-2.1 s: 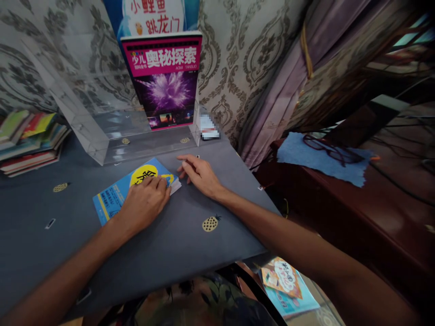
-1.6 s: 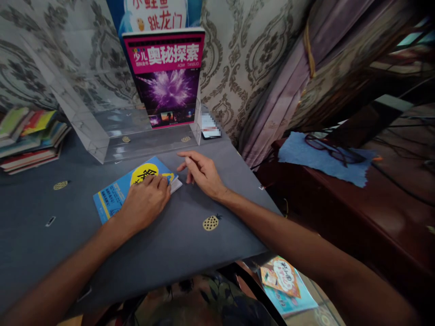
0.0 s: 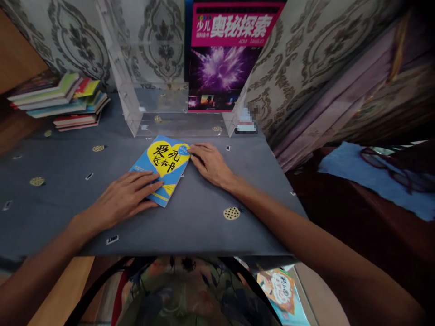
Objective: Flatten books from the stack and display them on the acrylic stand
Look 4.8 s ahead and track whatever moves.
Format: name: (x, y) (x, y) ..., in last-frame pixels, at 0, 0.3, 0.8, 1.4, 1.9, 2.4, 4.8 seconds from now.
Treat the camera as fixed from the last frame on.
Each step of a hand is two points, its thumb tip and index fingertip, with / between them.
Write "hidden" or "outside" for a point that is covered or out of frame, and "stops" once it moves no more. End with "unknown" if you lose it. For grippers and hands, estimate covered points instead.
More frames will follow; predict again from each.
blue book with yellow heart: (158, 169) (160, 169) (158, 170) (156, 172) (160, 172) (160, 175) (183, 164)
left hand: (157, 203)/(163, 185) (155, 201)/(163, 187) (152, 198)/(164, 187) (154, 205)/(162, 187) (159, 195)/(168, 184) (175, 150)/(180, 146) (164, 138)/(165, 131)
right hand: (191, 157)/(184, 153) (183, 168)/(174, 165) (169, 187)/(155, 185) (166, 195)/(157, 192) (191, 159)/(185, 154) (193, 162)/(184, 155) (200, 150)/(197, 143)

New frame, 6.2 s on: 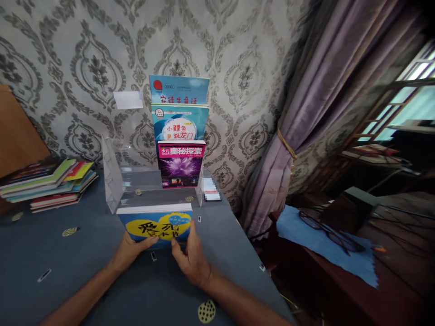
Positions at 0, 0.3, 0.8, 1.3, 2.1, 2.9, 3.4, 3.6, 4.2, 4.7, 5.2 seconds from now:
blue book with yellow heart: (156, 228) (160, 226) (160, 219) (164, 214) (164, 214) (164, 214) (168, 208) (174, 200) (180, 171) (180, 151) (181, 149)
left hand: (158, 236)/(155, 225) (159, 233)/(156, 222) (157, 235)/(160, 221) (154, 238)/(160, 220) (153, 237)/(160, 222) (152, 236)/(160, 222) (157, 226)/(163, 210) (164, 215)/(167, 199) (170, 187)/(170, 174) (167, 166)/(164, 162) (167, 165)/(164, 161)
right hand: (173, 239)/(174, 225) (174, 236)/(174, 227) (175, 230)/(177, 219) (174, 227)/(175, 221) (175, 225)/(175, 224) (175, 225)/(177, 223) (179, 220)/(179, 216) (185, 210)/(185, 206) (190, 183)/(190, 178) (192, 163)/(194, 160) (192, 160)/(197, 161)

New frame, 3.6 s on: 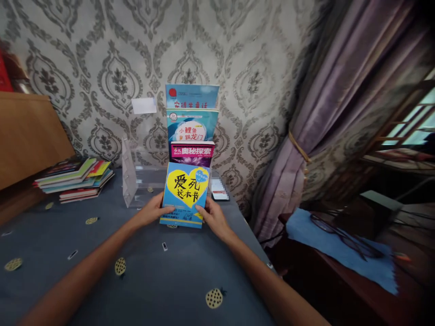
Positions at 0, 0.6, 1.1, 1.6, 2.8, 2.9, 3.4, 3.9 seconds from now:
blue book with yellow heart: (185, 196) (190, 170) (191, 151) (192, 149) (191, 162) stops
left hand: (177, 208)/(179, 195) (182, 183)/(181, 172) (179, 165)/(176, 161) (179, 164)/(176, 161) (179, 168)/(171, 162) (179, 168)/(172, 163) stops
right hand: (195, 205)/(195, 202) (200, 180)/(200, 177) (202, 162)/(204, 160) (203, 160)/(207, 161) (208, 168)/(209, 157) (208, 169)/(208, 158) (207, 169)/(206, 159) (210, 169)/(205, 166)

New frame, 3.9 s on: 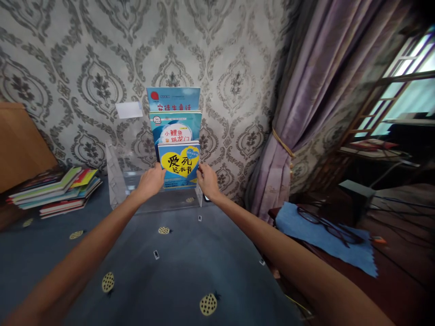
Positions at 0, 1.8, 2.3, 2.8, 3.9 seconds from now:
left hand: (164, 170)/(160, 170) (164, 166)/(162, 163) (163, 166)/(163, 163) (156, 165)/(158, 161) (153, 224)/(159, 224)
right hand: (197, 171)/(193, 168) (195, 164)/(194, 150) (195, 167)/(195, 150) (199, 173)/(202, 157) (179, 218)/(174, 221)

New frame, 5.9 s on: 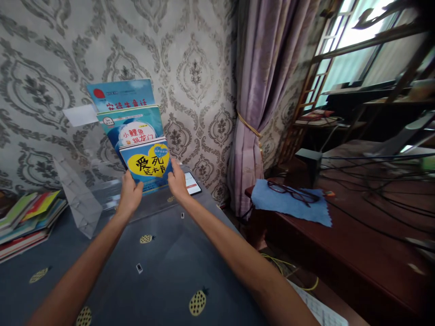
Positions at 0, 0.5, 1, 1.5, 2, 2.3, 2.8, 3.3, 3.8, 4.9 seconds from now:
black book with colorful pictures: (5, 205) (5, 205) (5, 205) (5, 205) (5, 205) (5, 205) outside outside outside (30, 276)
right hand: (168, 173)/(168, 157) (169, 174)/(169, 157) (169, 177)/(169, 160) (168, 177)/(170, 162) (157, 195)/(159, 189) (122, 239)/(120, 242) (116, 254)/(110, 265) (122, 255)/(111, 264) (122, 255)/(111, 264) (119, 256)/(109, 266)

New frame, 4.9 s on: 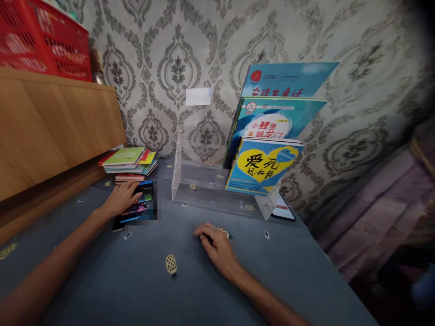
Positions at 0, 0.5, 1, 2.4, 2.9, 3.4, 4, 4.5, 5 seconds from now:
black book with colorful pictures: (136, 205) (136, 223) (142, 239) (140, 239) (140, 239) (142, 237) (166, 253) (210, 279) (238, 273)
thin dark blue booklet: hidden (138, 195) (137, 202) hidden (91, 201) (96, 201) stops
left hand: (141, 194)/(141, 187) (143, 207)/(145, 196) (149, 222)/(151, 208) unknown
right hand: (202, 236)/(193, 239) (202, 237)/(193, 240) (203, 239)/(193, 242) (202, 238)/(193, 243) (203, 240)/(194, 242) (204, 241)/(194, 243) (203, 242)/(192, 242) (212, 258)/(203, 247) (234, 251)/(226, 234)

